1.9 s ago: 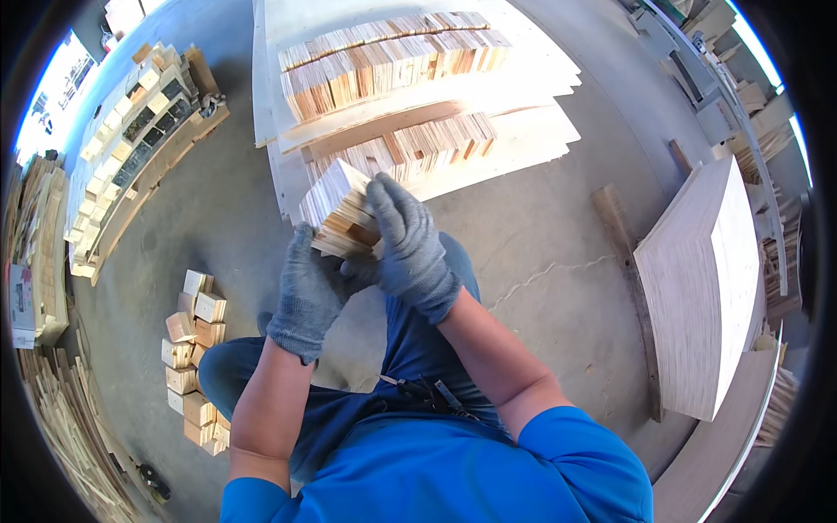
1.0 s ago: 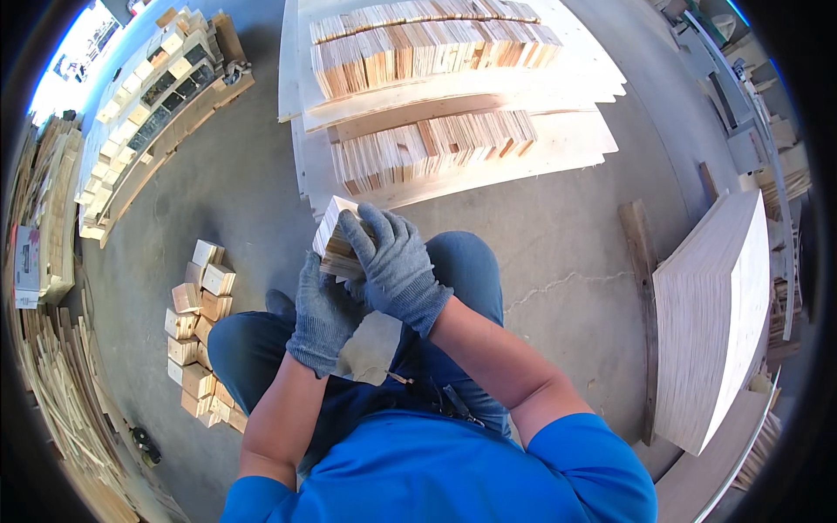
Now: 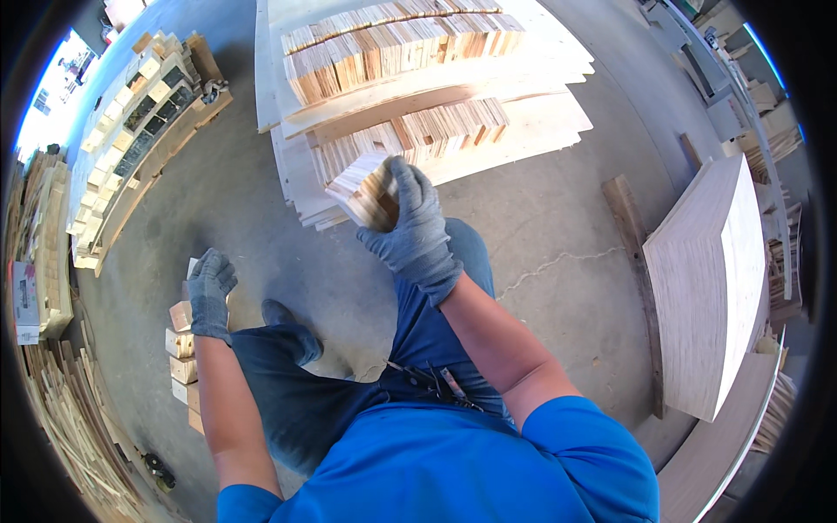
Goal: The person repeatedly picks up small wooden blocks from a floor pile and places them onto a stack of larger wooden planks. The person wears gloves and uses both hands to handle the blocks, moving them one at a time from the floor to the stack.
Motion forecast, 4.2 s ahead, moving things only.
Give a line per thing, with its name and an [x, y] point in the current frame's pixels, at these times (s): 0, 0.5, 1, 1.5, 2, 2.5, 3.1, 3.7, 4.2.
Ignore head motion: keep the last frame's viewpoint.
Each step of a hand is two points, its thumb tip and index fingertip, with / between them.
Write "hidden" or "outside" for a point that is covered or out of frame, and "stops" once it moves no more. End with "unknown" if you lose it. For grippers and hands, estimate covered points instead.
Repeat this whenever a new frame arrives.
layered plywood block: [369, 192] [539, 131] [538, 116] [511, 108] [512, 109] [518, 113] stops
left hand: [214, 256]/[215, 250] [234, 269]/[228, 259] [258, 289]/[245, 274] [264, 292]/[253, 275] [272, 292]/[259, 277] [278, 287]/[264, 271] [267, 293]/[256, 276] [260, 260]/[255, 244] [240, 280]/[236, 264]
right hand: [368, 229]/[402, 161] [535, 138]/[562, 127] [537, 120]/[562, 113] [507, 117]/[527, 106] [507, 123]/[527, 111] [512, 119]/[532, 110] [501, 353]/[514, 354] [478, 360]/[486, 355] [483, 326]/[491, 319]

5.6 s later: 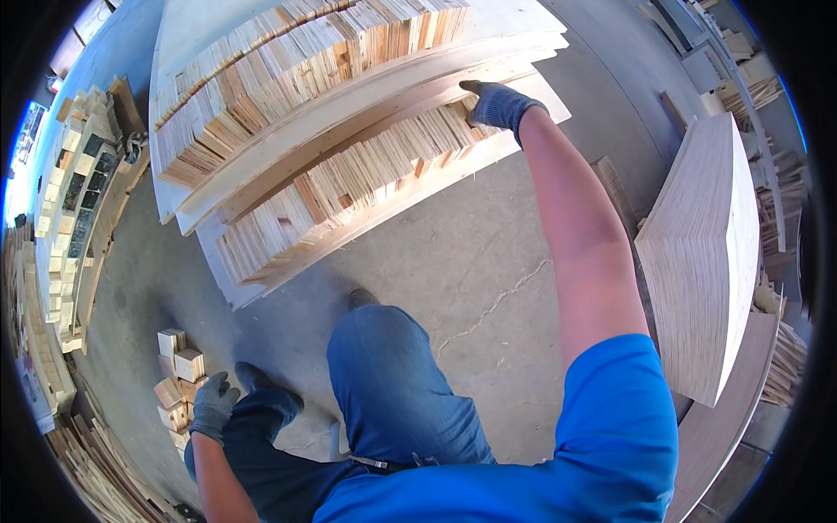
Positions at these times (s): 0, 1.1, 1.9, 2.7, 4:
layered plywood block: [476, 118] [470, 108] [486, 138] [466, 122] hidden
left hand: [235, 394]/[224, 377] [239, 389]/[227, 370] [242, 384]/[231, 365] [243, 386]/[231, 367] [203, 405]/[198, 396]
right hand: [474, 120]/[466, 89] [499, 112]/[521, 104] [483, 155]/[514, 119] [465, 153]/[484, 110] [443, 214]/[446, 180]

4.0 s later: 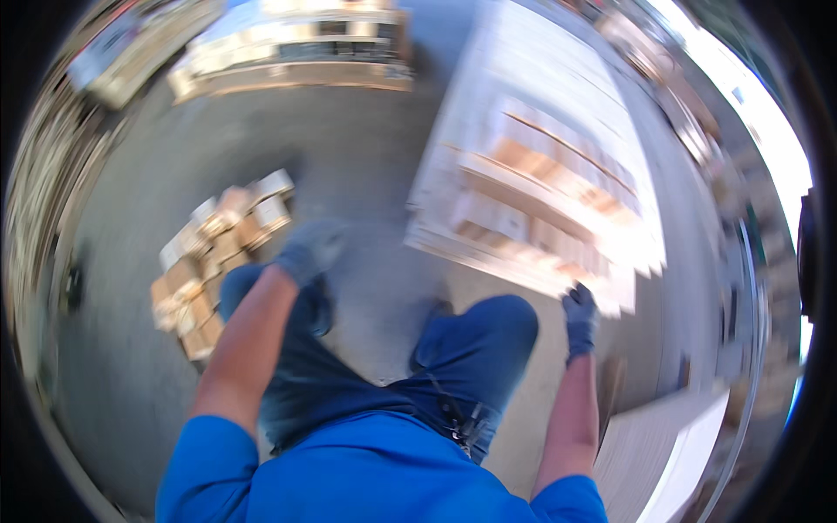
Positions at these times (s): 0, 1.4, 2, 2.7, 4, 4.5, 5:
pinkish plywood block: [235, 203] [235, 203] [239, 202] [348, 227] [387, 247] [525, 223] [521, 219]
pale plywood block: [209, 216] [209, 216] [209, 216] [209, 216] [269, 173] [479, 203] [489, 205]
left hand: [345, 241]/[346, 233] [234, 217]/[212, 186] [246, 212]/[233, 185] [333, 241]/[341, 200] [252, 189]/[254, 159] [456, 226]/[462, 183] [474, 230]/[472, 188]
right hand: [563, 299]/[573, 286] [457, 241]/[459, 222] [447, 241]/[454, 216] [342, 231]/[368, 215] [387, 253]/[417, 227] [520, 226]/[555, 215] [513, 216]/[540, 210]

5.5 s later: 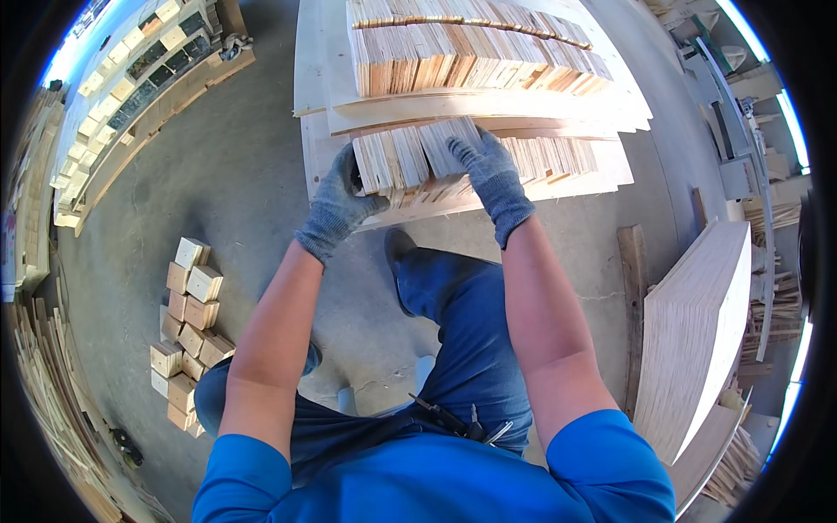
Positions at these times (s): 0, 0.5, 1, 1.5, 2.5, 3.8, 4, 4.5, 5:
tan plywood block: [174, 394] [174, 394] [174, 394] [174, 394] [174, 394] [194, 386] [197, 362] [193, 309] [193, 308]
left hand: [393, 202]/[364, 142] [392, 196]/[369, 140] [401, 189]/[363, 131] [210, 266]/[184, 243] [179, 377]/[149, 374] [211, 393]/[189, 396] [219, 369]/[192, 366] [192, 309]/[212, 297] [192, 330]/[205, 317]
right hand: [447, 141]/[467, 130] [451, 140]/[463, 140] [465, 139]/[474, 130] [522, 130]/[534, 118] [387, 148]/[380, 123] [341, 186]/[325, 156] [283, 265]/[262, 219] [211, 330]/[207, 273] [212, 316]/[218, 266]

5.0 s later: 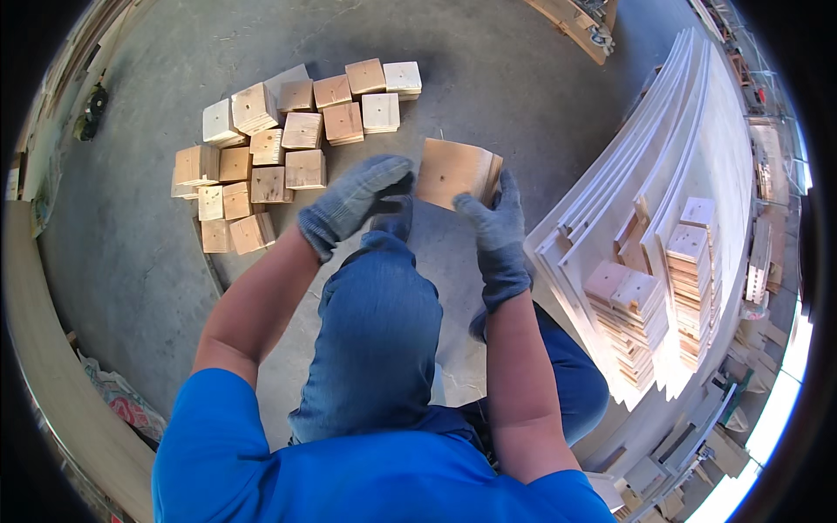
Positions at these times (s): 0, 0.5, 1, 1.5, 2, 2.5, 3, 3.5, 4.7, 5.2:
tan plywood block: [458, 174] [484, 201] [496, 236] [489, 257] [660, 382] [656, 357] [651, 337] stops
tan plywood block: [252, 233] [252, 233] [247, 233] [257, 237] [288, 210] [373, 148] [558, 207] [573, 217] [633, 357] [656, 380]
left hand: [398, 167]/[405, 167] [258, 244]/[231, 230] [257, 235]/[218, 222] [252, 244]/[240, 220] [284, 238]/[271, 221] [329, 143]/[319, 115] [525, 190]/[515, 149] [547, 202]/[538, 167] [581, 343]/[632, 307] [605, 286]/[613, 234]
right hand: [455, 201]/[492, 170] [524, 224]/[487, 206] [526, 257]/[502, 240] [510, 297]/[507, 249] [647, 422]/[659, 377] [640, 357]/[661, 374] [629, 338]/[651, 353] [634, 343]/[648, 349] [592, 369]/[637, 335] [655, 397]/[648, 353]

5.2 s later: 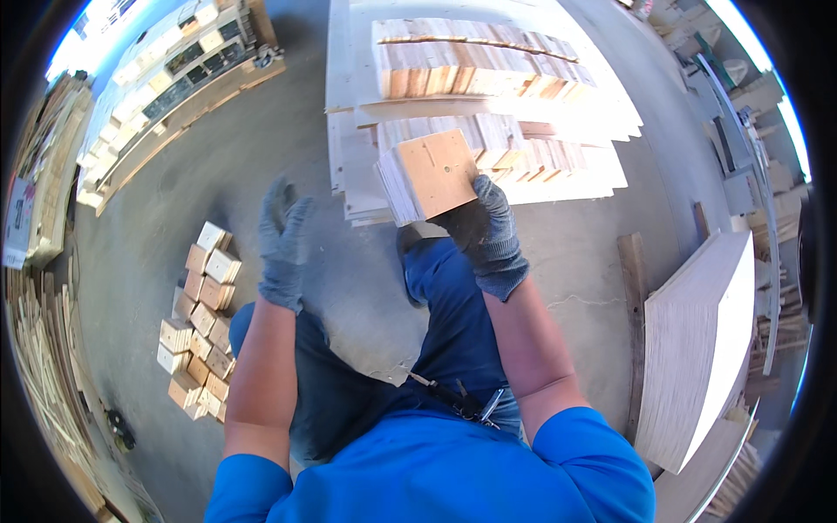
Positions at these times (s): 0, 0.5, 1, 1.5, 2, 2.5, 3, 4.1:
tan plywood block: [428, 177] [557, 156] [546, 134] [535, 136] [537, 138] [525, 141] [525, 141] hidden
light brown plywood block: [183, 390] [183, 390] [183, 390] [183, 390] [183, 390] [183, 390] [183, 390] [202, 372]
left hand: [310, 205]/[285, 179] [317, 224]/[300, 195] [321, 236]/[307, 208] [320, 240]/[307, 212] [327, 242]/[314, 215] [259, 223]/[237, 204] [228, 370]/[201, 375] [197, 394]/[193, 403]
right hand: [483, 176]/[445, 163] [591, 175]/[565, 158] [542, 143]/[571, 139] [523, 149]/[551, 139] [531, 153]/[546, 139] [571, 181]/[581, 166] [540, 163]/[548, 146] [415, 171]/[409, 146]

